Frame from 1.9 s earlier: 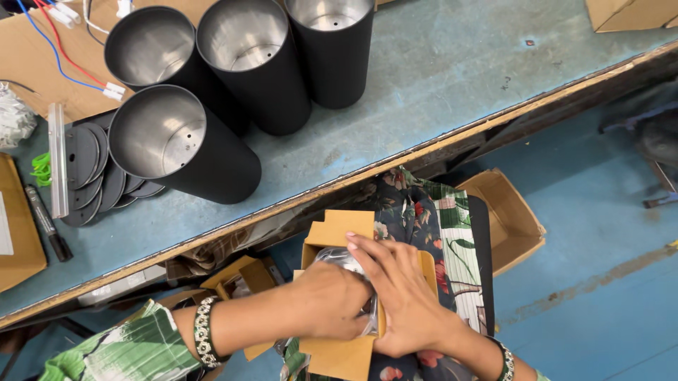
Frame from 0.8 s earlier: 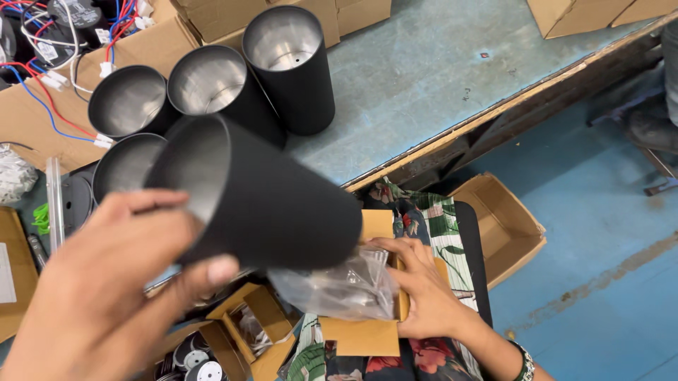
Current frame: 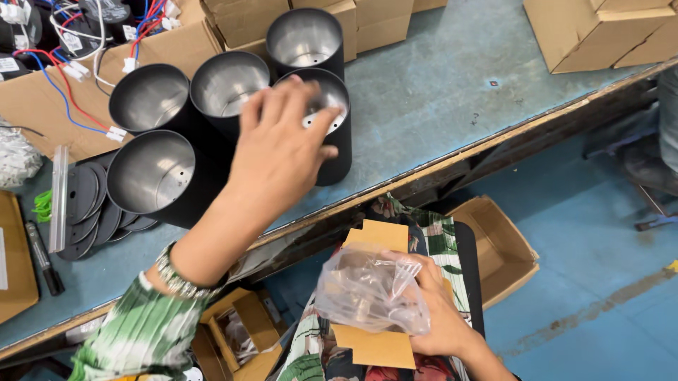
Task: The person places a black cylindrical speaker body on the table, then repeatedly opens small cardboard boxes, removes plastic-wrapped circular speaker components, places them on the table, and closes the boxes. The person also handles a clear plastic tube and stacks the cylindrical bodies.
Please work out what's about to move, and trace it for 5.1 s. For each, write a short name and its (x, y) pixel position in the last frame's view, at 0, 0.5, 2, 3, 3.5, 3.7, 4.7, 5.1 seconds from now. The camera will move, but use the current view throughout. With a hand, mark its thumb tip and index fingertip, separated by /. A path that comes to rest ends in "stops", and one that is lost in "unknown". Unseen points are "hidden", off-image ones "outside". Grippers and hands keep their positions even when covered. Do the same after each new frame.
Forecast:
small cardboard box: (376, 296) (369, 291) (375, 297) (363, 281) (357, 292) (356, 291) (358, 292) (363, 294)
clear plastic bag: (371, 293) (387, 299) (363, 295) hidden hidden hidden hidden hidden
left hand: (337, 160)/(328, 116) (370, 322)/(383, 301) (345, 359)/(326, 267) (340, 294)/(341, 266) (333, 300)/(332, 278) (327, 299)/(328, 280) (336, 286)/(349, 282) (351, 288)/(351, 282)
right hand: (390, 334)/(384, 291) (381, 338)/(373, 268) (402, 351)/(441, 248) (517, 349)/(507, 261) (358, 362)/(349, 311) (347, 348)/(345, 307) (341, 339)/(332, 247) (341, 340)/(340, 245)

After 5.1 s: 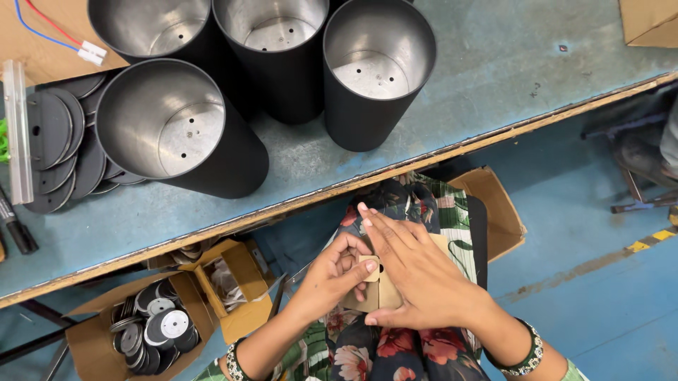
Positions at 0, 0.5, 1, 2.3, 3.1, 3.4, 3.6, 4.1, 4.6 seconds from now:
left hand: (371, 264)/(368, 256) (367, 261)/(372, 256) (378, 265)/(368, 250) (384, 323)/(402, 310) (341, 217)/(334, 221) (348, 216)/(345, 212) (345, 195)/(339, 178) (308, 270)/(302, 259) (305, 323)/(295, 300)
right hand: (365, 322)/(371, 221) (371, 324)/(370, 223) (372, 325)/(386, 217) (433, 271)/(444, 231) (475, 228)/(483, 226) (528, 234)/(532, 236) (552, 240)/(556, 242) (485, 309)/(471, 304) (470, 378)/(464, 358)

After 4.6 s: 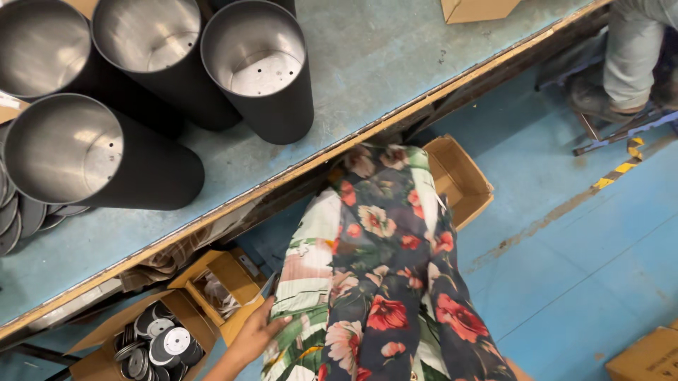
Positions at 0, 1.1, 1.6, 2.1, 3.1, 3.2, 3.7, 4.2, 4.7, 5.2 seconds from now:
black cylindrical speaker body: (260, 70) (260, 70) (260, 70) (260, 70) (260, 70) (260, 70) (421, 152) (436, 209) (432, 212) (430, 214)
clear plastic tube with pins: hidden outside outside outside (8, 221) (16, 233) (293, 173) (371, 199) (369, 209) (370, 211)
left hand: (289, 319)/(278, 300) (265, 250)/(274, 238) (215, 312)/(211, 293) outside outside outside (248, 208)/(271, 179) (380, 191)/(373, 166) (381, 199)/(369, 170) (376, 195)/(366, 168)
right hand: (456, 343)/(450, 325) (410, 258)/(403, 249) (346, 258)/(339, 257) (401, 216)/(401, 202) (191, 79)/outside (209, 95)/outside (477, 167)/(455, 129) (493, 228)/(475, 183) (486, 233)/(474, 187) (481, 233)/(475, 187)

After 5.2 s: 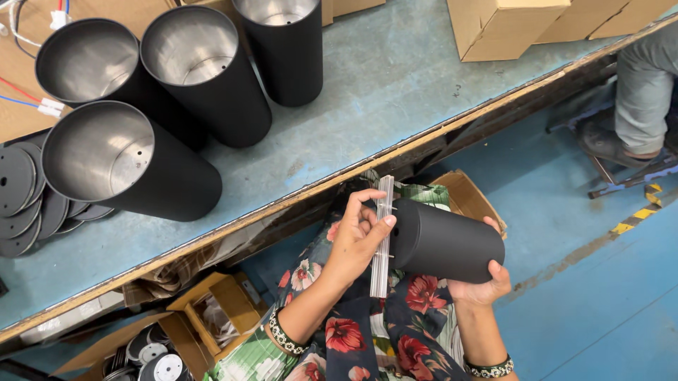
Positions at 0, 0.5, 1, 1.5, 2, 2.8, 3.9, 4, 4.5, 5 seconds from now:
black cylindrical speaker body: (443, 242) (441, 244) (443, 246) (439, 249) (426, 258) (419, 258) (414, 265) stops
clear plastic tube with pins: (382, 237) (378, 237) (385, 242) (401, 251) (397, 270) (383, 260) (370, 239) (372, 237) (382, 241) (367, 239)
left hand: (391, 221)/(383, 195) (386, 220)/(377, 198) (393, 228)/(384, 203) (388, 280)/(401, 238) (394, 294)/(403, 265) (384, 271)/(379, 243) (371, 247)/(364, 231) (371, 250)/(365, 231) (379, 254)/(380, 233) (368, 249)/(362, 235)
right hand: (495, 263)/(487, 217) (490, 265)/(484, 220) (493, 266)/(486, 220) (487, 260)/(461, 224) (470, 253)/(460, 237) (463, 258)/(443, 235) (464, 274)/(457, 244) (466, 266)/(456, 239) (462, 260)/(455, 239) (461, 263)/(450, 236)

